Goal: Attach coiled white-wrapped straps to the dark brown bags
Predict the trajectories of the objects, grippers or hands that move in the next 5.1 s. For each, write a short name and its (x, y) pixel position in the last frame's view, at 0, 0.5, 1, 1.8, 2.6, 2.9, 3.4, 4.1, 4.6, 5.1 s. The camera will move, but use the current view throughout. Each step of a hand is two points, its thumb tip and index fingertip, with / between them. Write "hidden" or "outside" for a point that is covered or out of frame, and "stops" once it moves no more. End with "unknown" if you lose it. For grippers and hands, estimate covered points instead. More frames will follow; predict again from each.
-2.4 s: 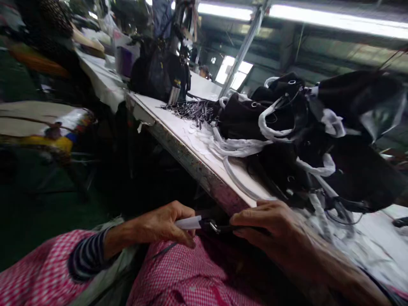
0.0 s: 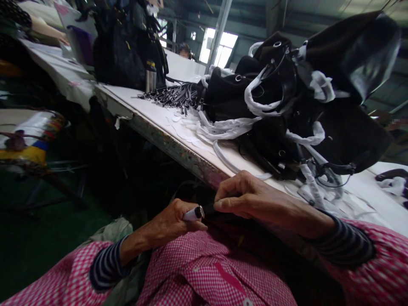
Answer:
dark strap with metal clasps: (209, 209) (210, 217) (204, 210) (226, 61) (159, 100) (161, 109) (165, 43) outside outside outside
white protective strap sleeve: (192, 215) (193, 222) (193, 212) (146, 184) (65, 183) (120, 175) (135, 142) (119, 166) (92, 153) hidden
left hand: (207, 227)/(193, 228) (206, 243)/(192, 237) (206, 227)/(192, 228) (159, 118)/(162, 143) (119, 113)/(121, 129) (145, 99)/(137, 119) (150, 70)/(148, 94) (167, 2)/(150, 43) outside/(126, 11) unknown
right hand: (217, 210)/(223, 217) (218, 221)/(222, 226) (211, 212)/(208, 212) (295, 10)/(304, 49) (176, 73)/(201, 74) (164, 98)/(198, 110) (190, 24)/(211, 30) outside outside outside

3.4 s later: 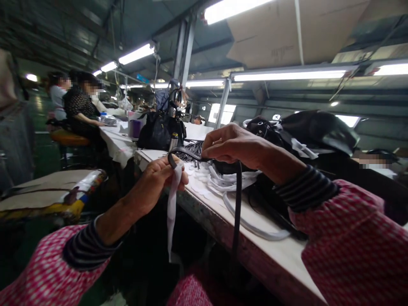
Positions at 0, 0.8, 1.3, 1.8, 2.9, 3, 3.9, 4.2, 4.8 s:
dark strap with metal clasps: (194, 156) (216, 134) (215, 132) (212, 122) (246, 78) (243, 100) (227, 159) (223, 170) (229, 188)
white protective strap sleeve: (172, 204) (165, 222) (152, 213) hidden (208, 175) (215, 174) (219, 191) (217, 192) (226, 206)
left hand: (186, 165)/(182, 173) (197, 145)/(187, 155) (189, 138)/(179, 145) unknown
right hand: (206, 153)/(215, 152) (232, 123)/(242, 124) (234, 125)/(246, 127) (229, 115)/(245, 116) (261, 41)/(285, 56) (263, 44)/(283, 60) (252, 95)/(256, 105) (257, 116)/(241, 121) (231, 170)/(229, 176)

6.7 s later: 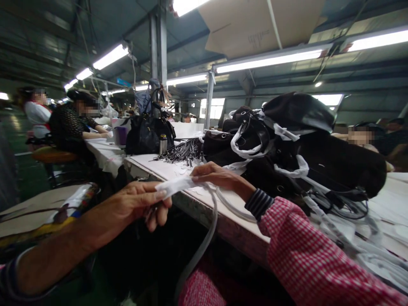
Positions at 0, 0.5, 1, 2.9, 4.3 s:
dark strap with metal clasps: (188, 183) (179, 157) (205, 213) outside (227, 207)
white protective strap sleeve: (188, 183) (181, 192) (205, 213) outside (231, 215)
left hand: (169, 193)/(170, 207) (175, 118)/(182, 124) (202, 185)/(202, 193) (286, 302)/(280, 302) (229, 213)/(220, 210)
right hand: (191, 183)/(192, 184) (173, 165)/(172, 170) (199, 230)/(202, 234) outside/(289, 289) (265, 251)/(250, 228)

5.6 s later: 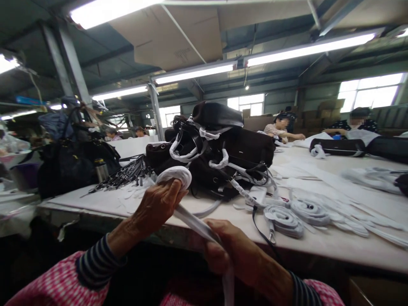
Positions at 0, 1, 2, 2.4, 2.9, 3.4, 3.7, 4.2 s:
dark strap with metal clasps: (175, 183) (187, 149) (203, 191) (192, 172) (220, 207) (225, 212) stops
white protective strap sleeve: (175, 183) (187, 149) (203, 191) (192, 172) (220, 207) (225, 212) stops
left hand: (185, 190)/(180, 193) (197, 148)/(194, 149) (185, 173)/(205, 178) (188, 158)/(203, 160) (228, 221)/(225, 218) (227, 224)/(230, 223) (221, 217)/(229, 221) (222, 222)/(225, 225)
right hand: (204, 224)/(195, 237) (247, 240)/(238, 223) (225, 176)/(217, 187) (203, 214)/(192, 221) (231, 230)/(221, 221) (240, 220)/(236, 213) (234, 226)/(234, 220) (235, 226)/(228, 216)

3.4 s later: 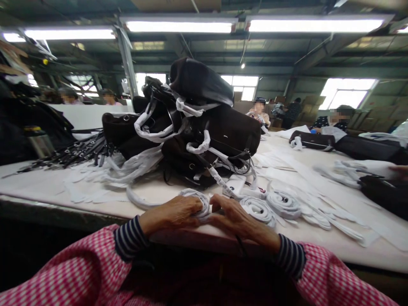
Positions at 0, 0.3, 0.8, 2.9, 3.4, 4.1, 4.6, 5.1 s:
dark strap with metal clasps: (196, 205) (200, 202) (197, 206) hidden hidden (186, 221) (182, 206) (183, 188)
white protective strap sleeve: (196, 205) (200, 202) (197, 206) hidden hidden (186, 221) (182, 206) (183, 188)
white serrated paper tie: hidden hidden hidden hidden (302, 193) (209, 208) (207, 211) (210, 225)
left hand: (197, 218)/(201, 217) (191, 211)/(200, 215) (191, 217)/(195, 220) unknown
right hand: (212, 217)/(209, 207) (205, 221)/(206, 214) (206, 222)/(199, 210) (310, 199)/(308, 203) (310, 195)/(307, 198) (222, 253)/(223, 262) (213, 236)/(216, 240) (214, 244)/(219, 239)

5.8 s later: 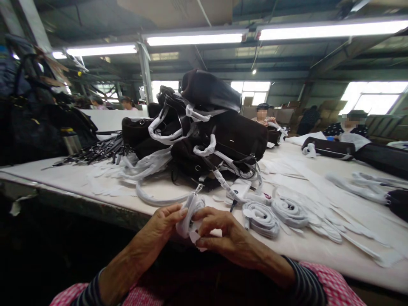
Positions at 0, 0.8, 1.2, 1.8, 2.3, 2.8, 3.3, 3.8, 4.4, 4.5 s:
dark strap with metal clasps: (191, 217) (187, 221) (185, 217) (186, 216) (188, 216) (187, 212) (183, 205) (193, 207) stops
white protective strap sleeve: (191, 217) (187, 221) (185, 217) (186, 216) (188, 216) (187, 212) (183, 205) (193, 207) stops
white serrated paper tie: (205, 238) (195, 239) (195, 233) (198, 238) (206, 240) (199, 240) (211, 249) (215, 225) (213, 222) (210, 220)
left hand: (191, 210)/(197, 212) (189, 214)/(192, 222) (189, 207)/(192, 217) (191, 205)/(191, 217) (192, 205)/(196, 215) (190, 200)/(194, 207) (185, 199)/(190, 201) (197, 204)/(196, 211) (201, 218)/(201, 218) (202, 220)/(202, 220)
right hand: (194, 248)/(201, 249) (194, 240)/(199, 250) (193, 235)/(199, 242) (201, 224)/(202, 231) (200, 216)/(202, 209) (193, 211)/(195, 204) (201, 226)/(205, 229) (198, 207)/(203, 210) (209, 218)/(205, 225) (208, 219)/(206, 227)

